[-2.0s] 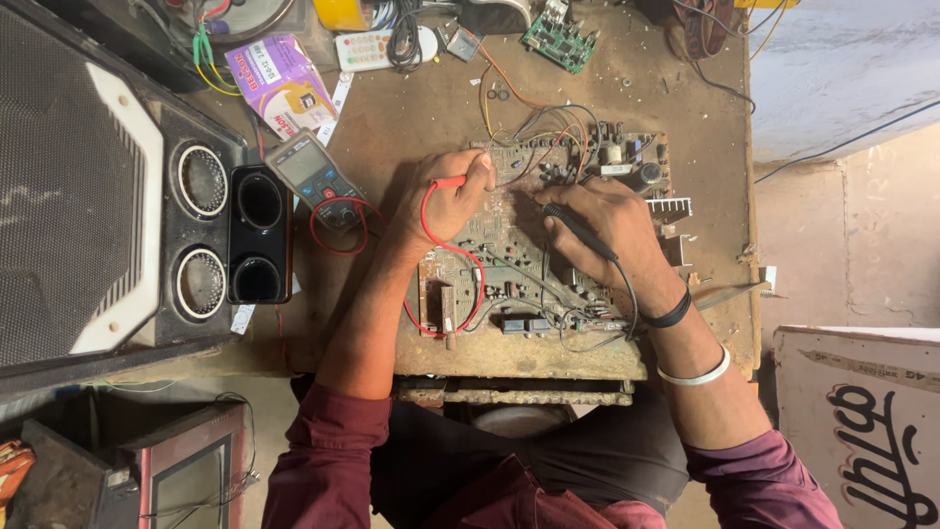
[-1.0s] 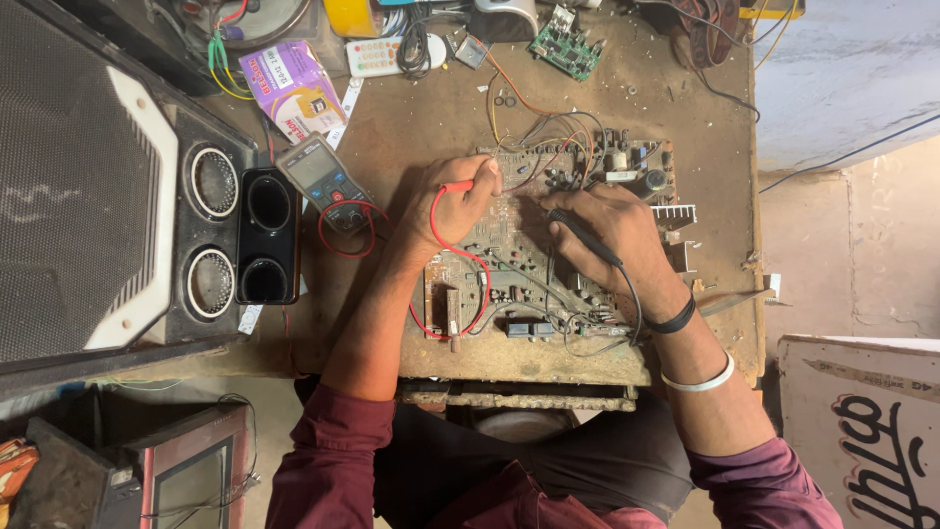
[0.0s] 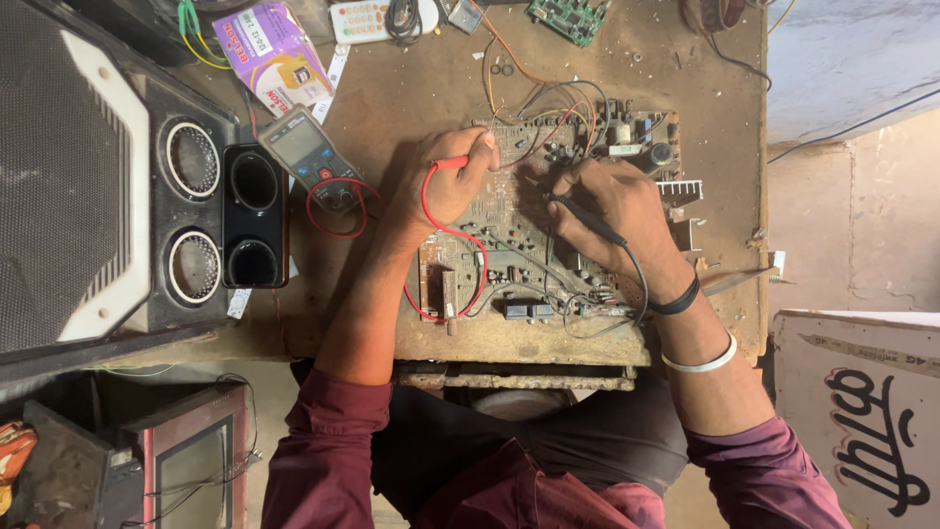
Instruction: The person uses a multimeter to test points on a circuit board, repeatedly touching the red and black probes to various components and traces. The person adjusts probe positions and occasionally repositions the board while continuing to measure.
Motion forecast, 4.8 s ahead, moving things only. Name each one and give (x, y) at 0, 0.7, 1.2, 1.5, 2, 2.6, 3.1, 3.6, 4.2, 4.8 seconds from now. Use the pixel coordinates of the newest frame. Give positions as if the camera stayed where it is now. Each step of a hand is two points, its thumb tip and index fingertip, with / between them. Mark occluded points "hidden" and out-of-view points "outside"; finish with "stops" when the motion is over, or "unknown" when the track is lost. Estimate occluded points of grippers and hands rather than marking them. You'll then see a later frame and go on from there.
red multimeter probe: (455, 162) (455, 163) (455, 164) (457, 164) (455, 167) (396, 141) (431, 145) (444, 169) (450, 169) (454, 170)
left hand: (486, 135)/(488, 162) (488, 137)/(490, 164) (488, 137)/(489, 164) (487, 137)/(489, 165) (492, 134)/(491, 162) (403, 97)/(426, 115) (485, 126)/(445, 156) (478, 171)/(471, 161) (473, 184)/(465, 171) (467, 182)/(465, 177)

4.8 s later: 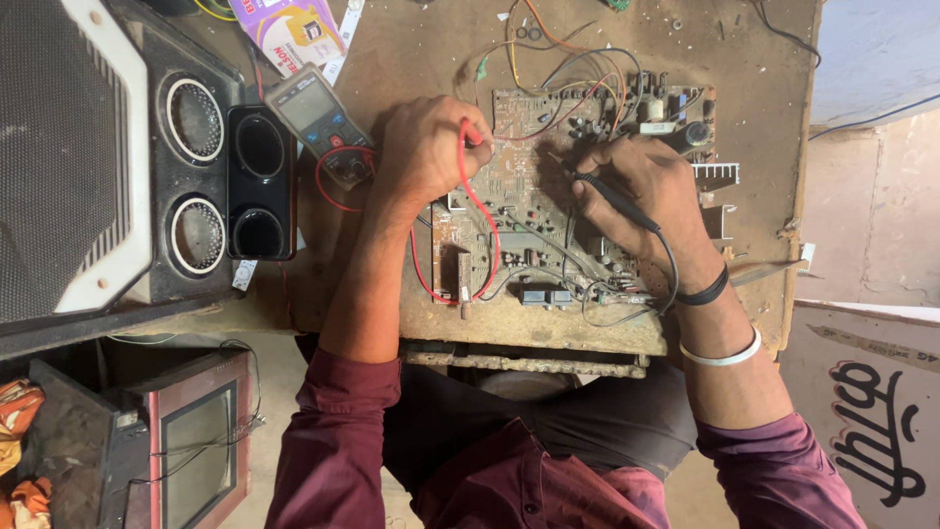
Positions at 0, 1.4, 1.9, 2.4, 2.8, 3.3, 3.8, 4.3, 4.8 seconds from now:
red multimeter probe: (472, 135) (452, 128) (479, 153) (497, 170) (500, 181) (505, 180) (489, 149) (507, 166) (516, 183)
black multimeter probe: (614, 198) (615, 201) (613, 203) (610, 216) (608, 219) (610, 217) (621, 211) (637, 206) (629, 212)
left hand: (485, 149)/(483, 144) (507, 114)/(477, 133) (534, 170)/(530, 154) (514, 195)/(524, 180) (513, 210)/(521, 195) (520, 210)/(525, 199) (515, 175)/(514, 164) (525, 185)/(530, 170) (535, 199)/(543, 185)
right hand: (579, 190)/(592, 172) (583, 188)/(593, 172) (581, 203)/(579, 185) (586, 228)/(582, 213) (584, 230)/(581, 216) (586, 227)/(581, 209) (594, 215)/(592, 202) (602, 211)/(605, 197) (599, 217)/(603, 205)

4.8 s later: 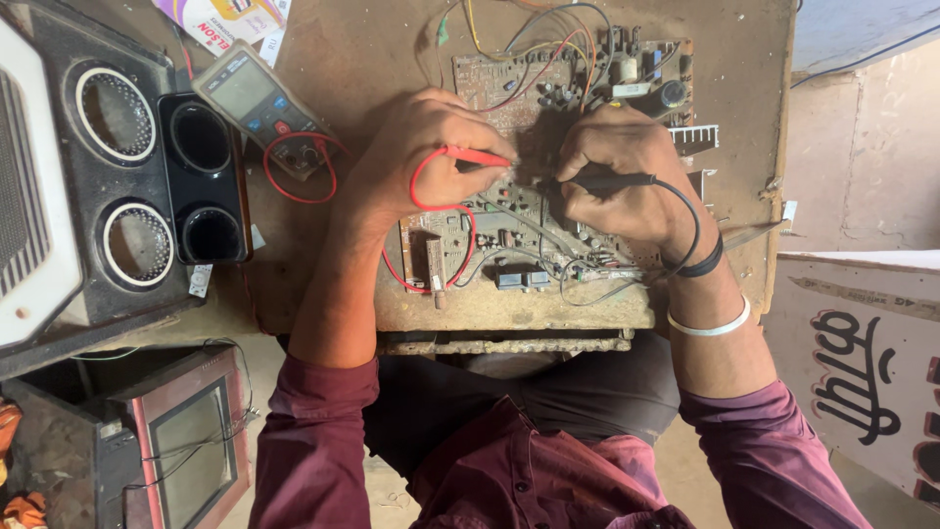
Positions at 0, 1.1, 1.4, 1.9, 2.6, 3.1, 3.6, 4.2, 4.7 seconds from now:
black multimeter probe: (602, 181) (586, 187) (584, 186) (587, 187) (604, 186) (612, 187) (618, 179) (620, 169) (599, 177)
left hand: (500, 174)/(509, 158) (494, 198)/(501, 183) (496, 196)/(499, 185) (493, 198)/(499, 188) (497, 194)/(500, 180) (498, 196)/(501, 181) (496, 194)/(502, 179) (500, 152)/(498, 140) (497, 175)/(501, 159)
right hand: (572, 188)/(574, 175) (566, 202)/(558, 184) (565, 201)/(560, 182) (564, 204)/(557, 187) (572, 203)/(574, 193) (574, 199)/(580, 193) (576, 194)/(584, 188) (577, 173)/(582, 162) (564, 188)/(567, 171)

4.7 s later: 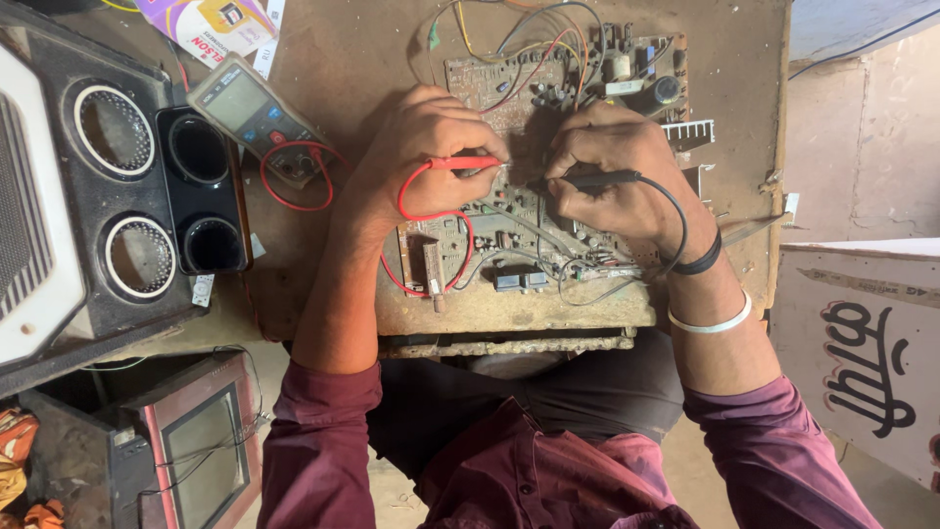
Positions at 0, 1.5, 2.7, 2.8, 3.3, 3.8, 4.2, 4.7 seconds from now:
red multimeter probe: (467, 162) (454, 125) (465, 120) (462, 119) (473, 140) (469, 137) (459, 149) (463, 128)
black multimeter probe: (593, 178) (587, 150) (587, 156) (585, 156) (611, 160) (597, 164) (589, 165) (738, 45)
left hand: (491, 179)/(494, 164) (479, 125)/(477, 106) (487, 118)/(483, 104) (488, 117)/(485, 105) (517, 159)/(521, 124) (514, 154)/(517, 127) (504, 166)/(521, 150) (504, 140)/(512, 114)
right hand: (559, 190)/(560, 172) (560, 157)/(548, 122) (564, 169)/(548, 130) (564, 168)/(549, 131) (566, 146)/(551, 104) (553, 155)/(557, 138) (551, 158)/(555, 142) (711, 42)/(728, 5)

